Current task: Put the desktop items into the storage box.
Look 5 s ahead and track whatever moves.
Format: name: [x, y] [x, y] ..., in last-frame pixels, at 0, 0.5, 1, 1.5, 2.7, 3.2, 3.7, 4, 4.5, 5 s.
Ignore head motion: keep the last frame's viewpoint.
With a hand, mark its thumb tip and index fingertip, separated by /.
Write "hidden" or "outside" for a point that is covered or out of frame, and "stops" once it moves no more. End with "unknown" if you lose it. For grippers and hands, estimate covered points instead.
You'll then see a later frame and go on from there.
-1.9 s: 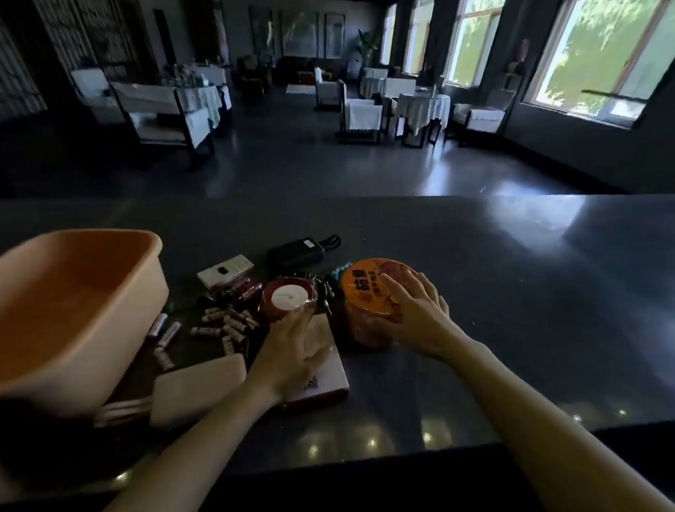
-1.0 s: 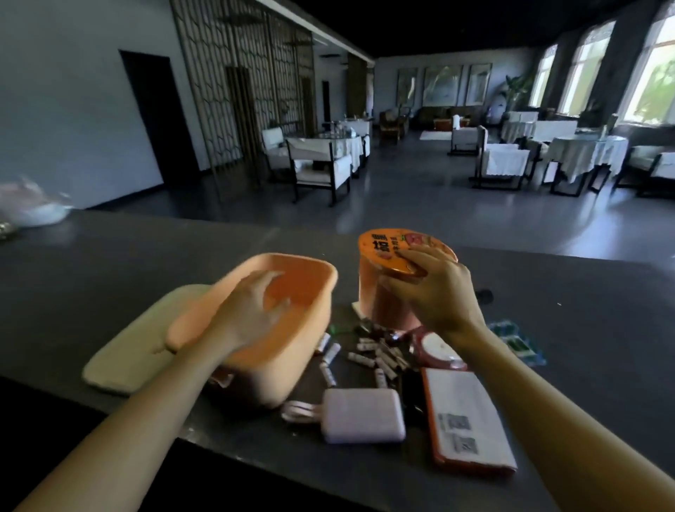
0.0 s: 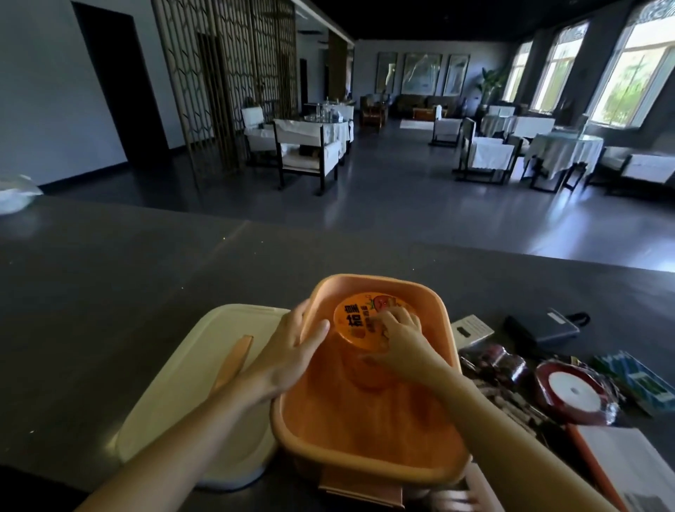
orange instant noodle cup: [369, 333] [352, 323] [358, 326] stops
pale pink power bank: [481, 490] [481, 490] [481, 490] [481, 490] [571, 448] [430, 361] [381, 394] [397, 424] [393, 429] [390, 436]
white and orange carton: [628, 470] [628, 470] [628, 470] [628, 470] outside [536, 318] [439, 289] [433, 284] [434, 302] [409, 301]
left hand: [329, 318]/[314, 292] [336, 325]/[327, 293] [431, 350]/[413, 309] outside/[566, 424] outside/[585, 407] [491, 402]/[452, 311] [405, 441]/[409, 364] [413, 458]/[422, 384] [390, 433]/[412, 395] [416, 463]/[418, 394]
right hand: [356, 357]/[371, 310] [355, 354]/[362, 298] [508, 347]/[520, 312] outside outside [534, 357]/[563, 290] [423, 314]/[463, 268] [421, 303]/[449, 264] [426, 323]/[449, 283] [406, 325]/[428, 277]

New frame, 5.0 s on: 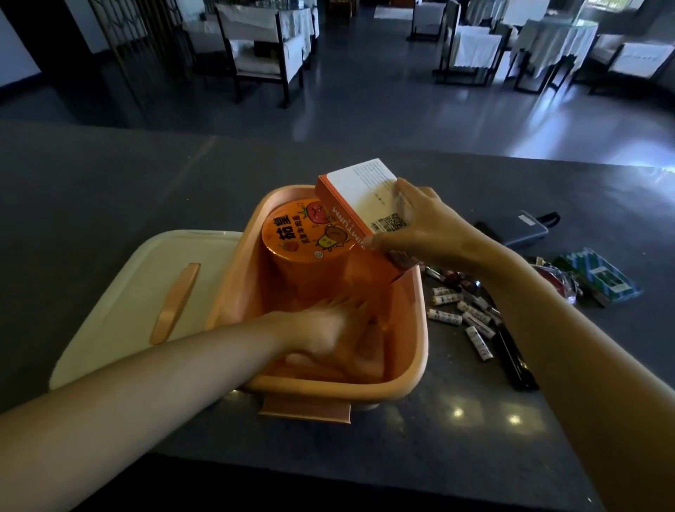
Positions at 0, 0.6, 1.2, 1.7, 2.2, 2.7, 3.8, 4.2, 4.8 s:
pale pink power bank: [350, 350] [336, 365] stops
white and orange carton: [368, 209] [376, 209] [392, 196] [377, 197] [358, 226] [418, 253] [377, 271] [374, 269] [374, 250]
left hand: [375, 374]/[380, 308] [367, 357]/[354, 349] [356, 345]/[324, 357] [322, 244]/[327, 256] [329, 206]/[323, 194] [331, 216]/[318, 183] [310, 240]/[290, 202] [313, 245]/[293, 205] [512, 261]/[487, 216]
right hand: [362, 236]/[390, 180] [368, 230]/[393, 187] [375, 214]/[410, 176] [364, 221]/[401, 172] [345, 236]/[400, 172] [420, 206]/[431, 172] [357, 296]/[370, 217] [361, 297]/[372, 224] [558, 281]/[561, 255]

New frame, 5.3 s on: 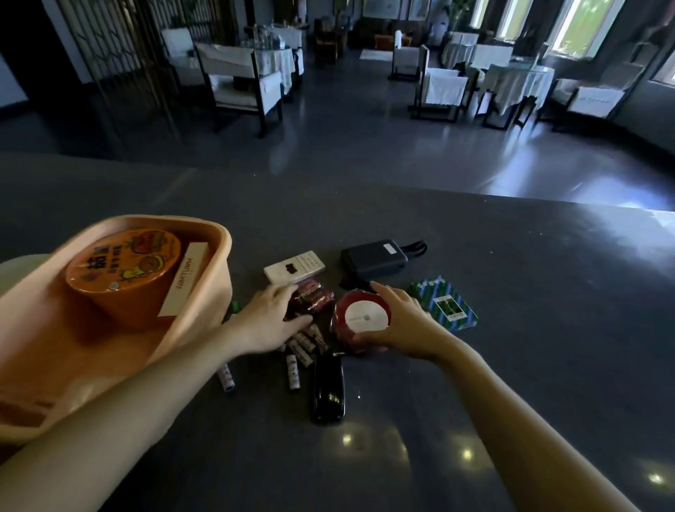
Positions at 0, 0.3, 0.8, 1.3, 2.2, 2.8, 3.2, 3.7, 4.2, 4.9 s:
red ribbon spool: [364, 318] [359, 319] [353, 297] [244, 242] [89, 362] [98, 386] stops
small white box: [294, 268] [294, 268] [294, 268] [294, 268] [294, 268] [294, 268] [294, 268] [294, 268] [311, 260] [305, 267]
left hand: [312, 314]/[298, 282] [287, 262]/[273, 229] [278, 259]/[268, 233] [155, 261]/[149, 229] [37, 276]/[51, 250] [45, 282]/[52, 242] [114, 280]/[125, 237] [308, 271]/[302, 241] [323, 262]/[310, 245] [311, 279]/[304, 240]
right hand: [352, 338]/[370, 279] [347, 354]/[357, 280] [334, 320]/[358, 248] [221, 275]/[239, 186] [35, 413]/[86, 313] [47, 320]/[94, 322] [197, 284]/[222, 263] [392, 284]/[394, 266] [394, 259]/[397, 241] [373, 280]/[364, 238]

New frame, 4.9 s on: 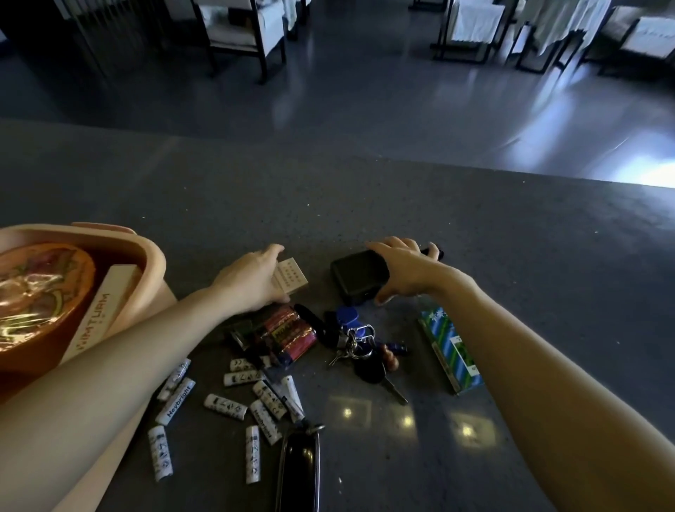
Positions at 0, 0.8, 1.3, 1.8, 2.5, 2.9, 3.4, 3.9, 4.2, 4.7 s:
black power bank with strap: [367, 273] [244, 269] outside outside outside outside stops
small white box: [285, 278] [175, 210] [39, 251] [17, 267] [36, 274] [47, 278] [35, 279] [15, 299] [16, 311] [4, 311]
left hand: [291, 299]/[283, 244] [174, 251]/[146, 162] outside outside outside/[12, 232] [6, 319]/[31, 236] [1, 317]/[24, 233] outside/[16, 243] outside/[24, 255] outside/[22, 253]
right hand: [372, 299]/[362, 240] [238, 305]/[255, 229] outside outside outside/[30, 376] outside/[20, 417] outside/[33, 378] outside/[45, 375] outside/[72, 379] outside/[28, 375]

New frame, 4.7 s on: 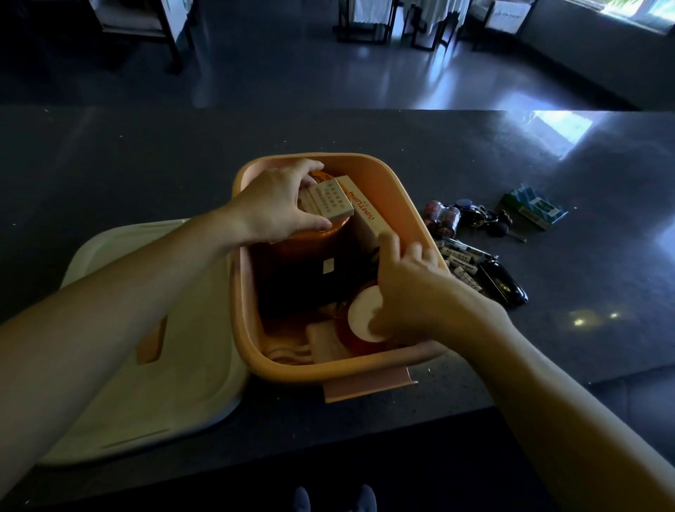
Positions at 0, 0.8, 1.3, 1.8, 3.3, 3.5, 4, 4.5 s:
red ribbon spool: [369, 316] [374, 319] [378, 331] [379, 305] [365, 313] stops
small white box: [324, 202] [334, 195] [331, 195] [329, 191] [283, 319] stops
left hand: [332, 222]/[328, 158] [342, 214]/[334, 156] [341, 213]/[331, 156] [336, 208]/[325, 150] [379, 227]/[351, 211] [455, 216]/[437, 177] [536, 290]/[508, 239] [525, 305]/[497, 255]
right hand: [355, 331]/[368, 234] [329, 275]/[383, 264] [332, 323]/[357, 215] [345, 312]/[329, 241] [426, 213]/[425, 168] [501, 218]/[503, 183] [553, 234]/[540, 209] [529, 226]/[516, 202]

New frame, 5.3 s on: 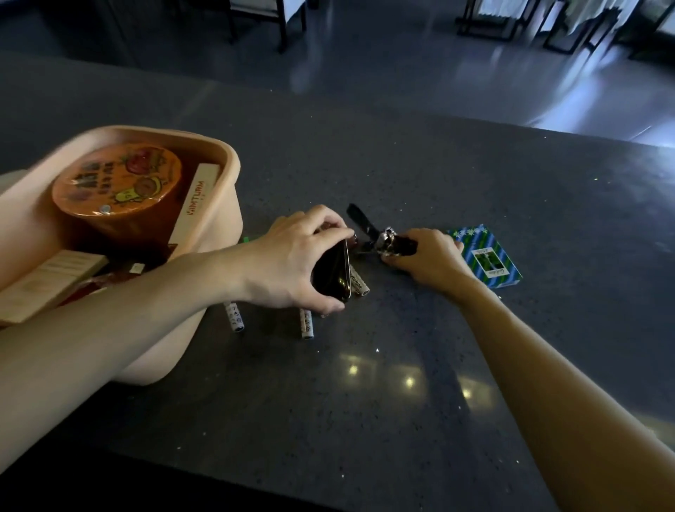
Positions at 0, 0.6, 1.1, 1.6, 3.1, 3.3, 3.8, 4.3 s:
glossy black car key fob: [332, 270] [142, 200] [94, 256] [122, 258] [133, 270] [133, 270] hidden hidden
bunch of keys with blue tag: [382, 239] [233, 164] [112, 207] [144, 208] [151, 241] stops
left hand: [348, 308]/[359, 228] [147, 252]/[179, 144] [91, 291]/[133, 210] [105, 266]/[141, 252] [49, 198]/[73, 177] [97, 209]/[124, 184] [304, 246]/[316, 202] [319, 343]/[313, 279]
right hand: [382, 252]/[394, 253] [224, 124]/[232, 108] [93, 172]/[102, 153] [139, 173]/[144, 164] [136, 216]/[152, 190] [242, 210]/[241, 194] [371, 282]/[373, 254] [348, 300]/[334, 252]

